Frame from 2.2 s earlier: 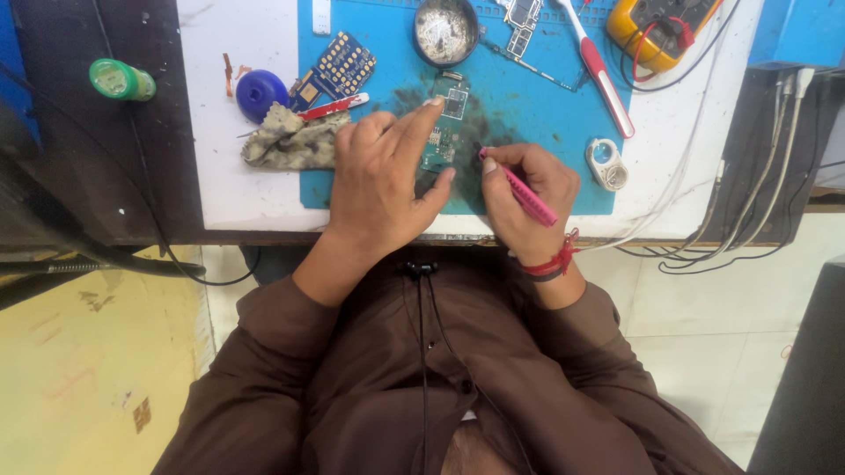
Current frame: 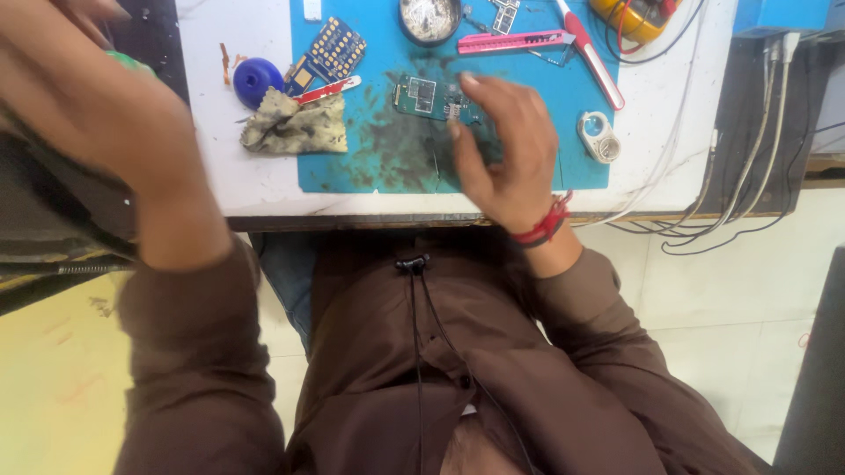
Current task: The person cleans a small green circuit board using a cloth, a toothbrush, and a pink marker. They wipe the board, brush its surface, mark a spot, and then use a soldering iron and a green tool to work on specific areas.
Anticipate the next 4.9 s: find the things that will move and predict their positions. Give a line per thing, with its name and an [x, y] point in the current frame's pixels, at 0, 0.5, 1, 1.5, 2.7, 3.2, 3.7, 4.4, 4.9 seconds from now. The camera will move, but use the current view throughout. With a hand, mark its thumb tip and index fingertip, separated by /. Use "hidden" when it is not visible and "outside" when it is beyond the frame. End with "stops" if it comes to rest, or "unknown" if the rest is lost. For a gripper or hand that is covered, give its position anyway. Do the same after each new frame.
small green circuit board: [437, 100] [443, 99] [439, 102] [427, 107] [419, 102] [418, 101] stops
dark gray soldering iron: hidden [564, 128] [552, 165] [509, 173] [500, 173] stops
left hand: outside [532, 345]/[565, 278] [443, 124]/[452, 70] [423, 131]/[421, 100] [421, 139]/[427, 116] stops
right hand: [461, 125]/[470, 83] [563, 109]/[570, 79] [548, 166]/[547, 136] [485, 156]/[493, 140] [475, 152]/[486, 149] [474, 151]/[484, 147] stops

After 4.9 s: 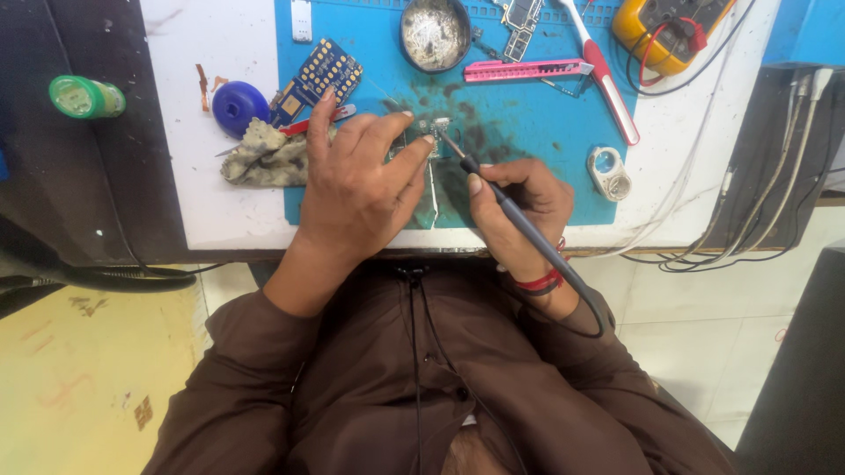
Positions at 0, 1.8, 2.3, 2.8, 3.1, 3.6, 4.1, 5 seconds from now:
small green circuit board: [415, 132] hidden [456, 141] [456, 141] [456, 141] [456, 141] [456, 141] [418, 132]
left hand: [421, 168]/[427, 140] [281, 216]/[209, 184] [404, 250]/[404, 245] [391, 189]/[393, 181] [390, 191]/[393, 185] [397, 193]/[403, 185] [396, 190]/[400, 183] [404, 159]/[403, 136]

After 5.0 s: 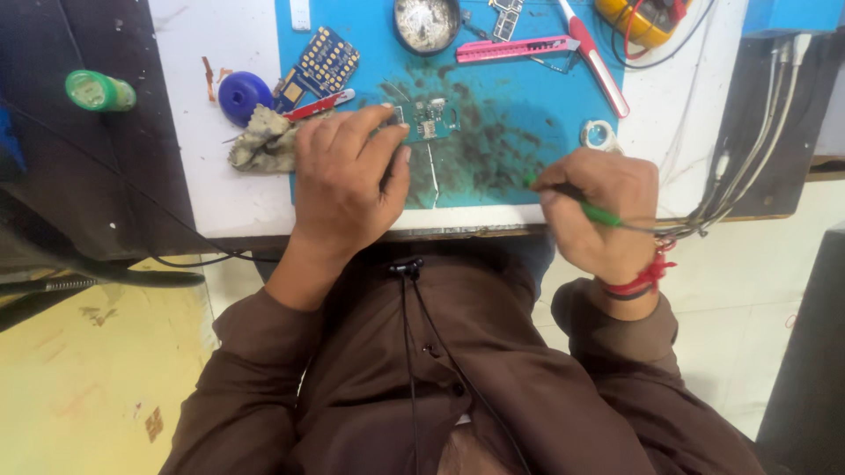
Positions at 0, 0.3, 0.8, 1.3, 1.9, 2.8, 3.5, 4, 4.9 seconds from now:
small green circuit board: [413, 120] [407, 122] [405, 117] [422, 106] [443, 103] [425, 107] [426, 105] [423, 102] [425, 127]
green soldering iron: [570, 198] [541, 162] [511, 165] [511, 173] [513, 172] [512, 171] [508, 171] [508, 168] [564, 162]
left hand: [403, 154]/[401, 130] [411, 157]/[405, 130] [421, 158]/[415, 128] [433, 154]/[425, 128] [435, 150]/[429, 126] [433, 150]/[428, 125] [432, 149]/[429, 125] [431, 148]/[428, 124] [429, 150]/[420, 101]
right hand: [559, 189]/[548, 180] [541, 155]/[526, 141] [492, 153]/[500, 149] [486, 157]/[497, 155] [487, 154]/[498, 154] [486, 155]/[495, 152] [483, 154]/[492, 152] [483, 154]/[492, 150] [527, 142]/[533, 141]

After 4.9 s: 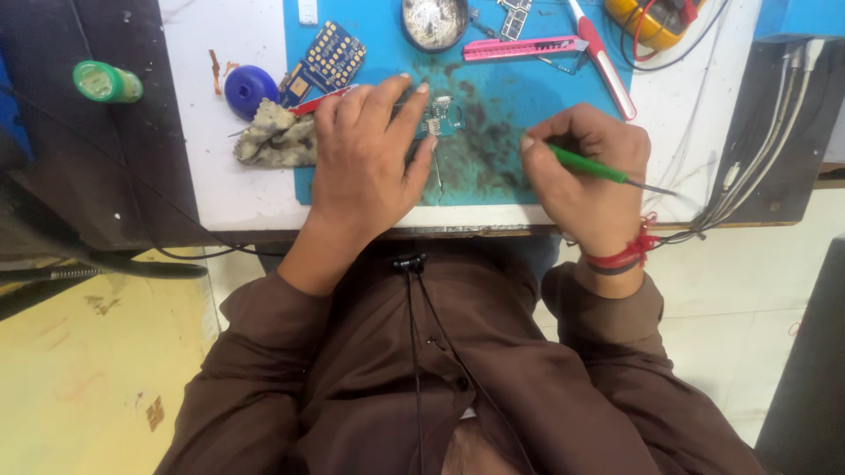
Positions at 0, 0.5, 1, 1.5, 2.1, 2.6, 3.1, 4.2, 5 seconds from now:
small green circuit board: [425, 116] [426, 138] [437, 139] [427, 118] [426, 114] [422, 112] [414, 112] [418, 110] [420, 109]
green soldering iron: [565, 157] [558, 155] [533, 156] [530, 156] [528, 156] [532, 159] [509, 175] stops
left hand: [430, 143]/[421, 93] [442, 156]/[434, 125] [463, 159]/[442, 135] [465, 165]/[439, 124] [453, 155]/[440, 124] [440, 160]/[436, 122] [425, 164]/[414, 123] [425, 164]/[421, 139] [427, 164]/[424, 138]
right hand: [529, 136]/[535, 135] [530, 135]/[534, 135] [519, 145]/[527, 133] [520, 147]/[529, 133] [514, 149]/[524, 136] [517, 151]/[527, 137] [485, 160]/[495, 157] [478, 165]/[487, 163] [480, 162]/[489, 161]

